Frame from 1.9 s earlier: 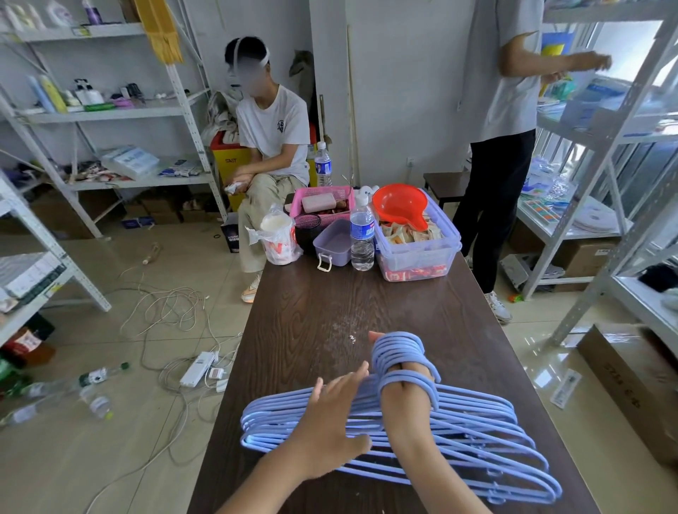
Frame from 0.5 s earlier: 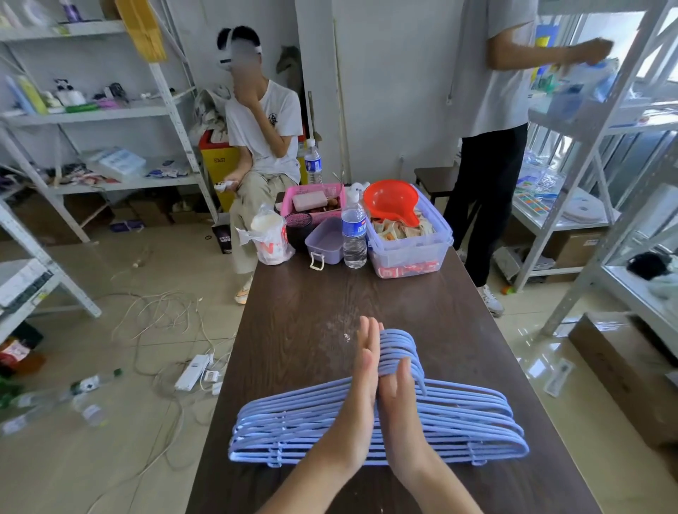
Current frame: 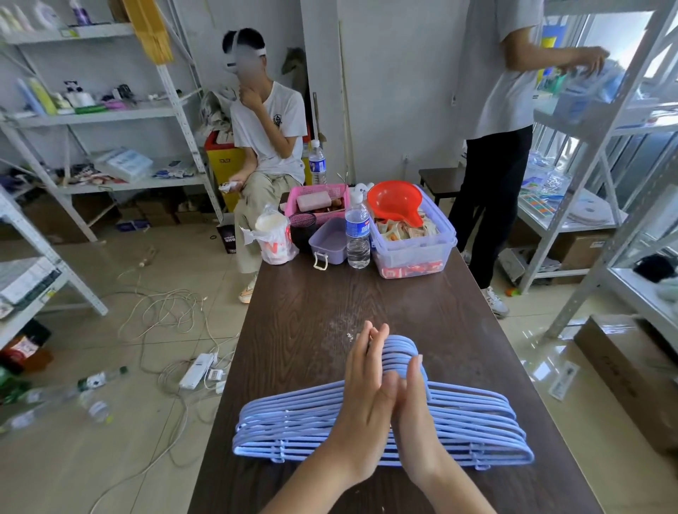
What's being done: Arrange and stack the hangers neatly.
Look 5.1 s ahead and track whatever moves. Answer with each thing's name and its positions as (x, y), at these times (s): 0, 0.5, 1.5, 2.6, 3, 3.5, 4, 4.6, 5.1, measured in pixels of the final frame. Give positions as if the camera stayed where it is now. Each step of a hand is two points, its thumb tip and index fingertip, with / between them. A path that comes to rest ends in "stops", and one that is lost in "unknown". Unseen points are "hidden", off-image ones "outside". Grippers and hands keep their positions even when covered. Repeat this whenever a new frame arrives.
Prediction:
stack of blue plastic hangers: (383, 422) (387, 421) (387, 423) (386, 419) (376, 417) (374, 420) (379, 419) (369, 414) (378, 422)
right hand: outside/(664, 480) (432, 431)/(408, 428) (406, 332)/(381, 351) (467, 462)/(456, 414) (466, 456)/(456, 411) (484, 462)/(475, 421) (489, 440)/(484, 415) (469, 437)/(469, 408) (378, 447)/(376, 411)

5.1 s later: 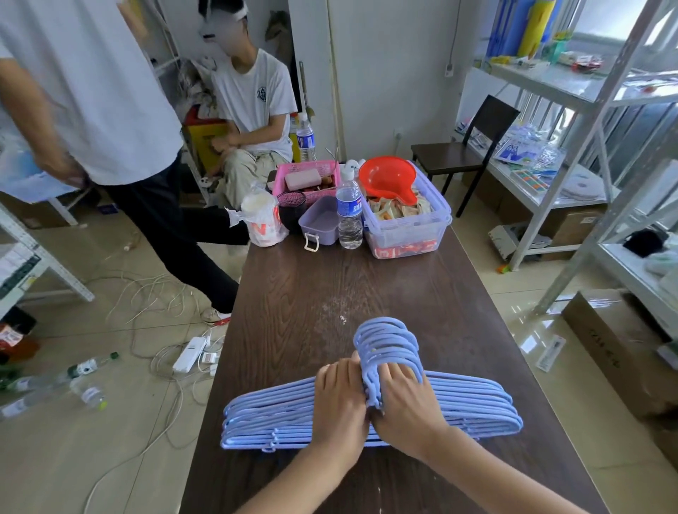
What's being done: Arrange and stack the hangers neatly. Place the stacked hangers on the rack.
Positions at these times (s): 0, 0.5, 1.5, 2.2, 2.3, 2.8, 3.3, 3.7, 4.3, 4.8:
stack of blue plastic hangers: (373, 407) (369, 405) (369, 399) (368, 401) (368, 395) (368, 388) (512, 239) outside outside outside
left hand: (374, 411)/(370, 377) (378, 406)/(378, 390) (310, 420)/(309, 372) (234, 435)/(247, 394) (236, 431)/(247, 390) (241, 411)/(249, 404) (378, 223)/(363, 240) outside outside outside
right hand: (374, 432)/(371, 396) (359, 404)/(375, 397) (380, 410)/(386, 351) (487, 420)/(483, 389) (486, 413)/(480, 388) (492, 405)/(487, 393) outside outside outside outside

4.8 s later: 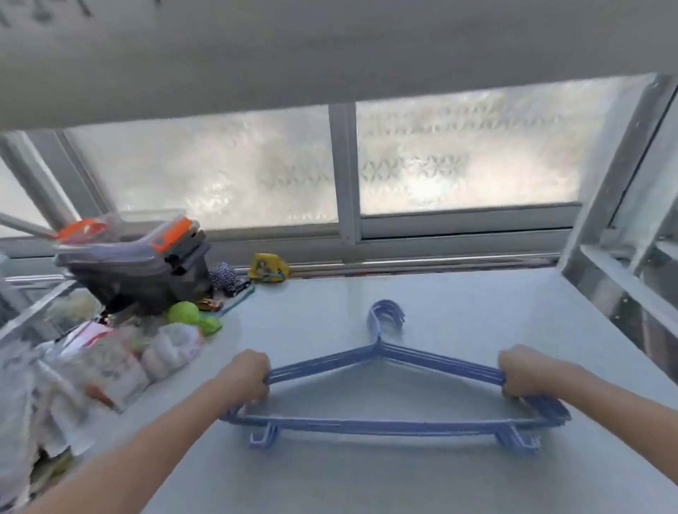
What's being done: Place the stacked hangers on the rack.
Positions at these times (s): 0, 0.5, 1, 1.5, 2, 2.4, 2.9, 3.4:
left hand: (262, 384)/(259, 383) (286, 372)/(278, 370) (273, 373)/(270, 370) (252, 396)/(242, 378) (317, 324)/(314, 336) (360, 279)/(396, 313) (347, 282)/(362, 313) (361, 282)/(386, 326)
right hand: (506, 385)/(506, 374) (480, 373)/(482, 371) (498, 379)/(512, 378) (527, 394)/(529, 383) (449, 354)/(457, 360) (377, 285)/(358, 319) (383, 281)/(367, 317) (374, 286)/(366, 325)

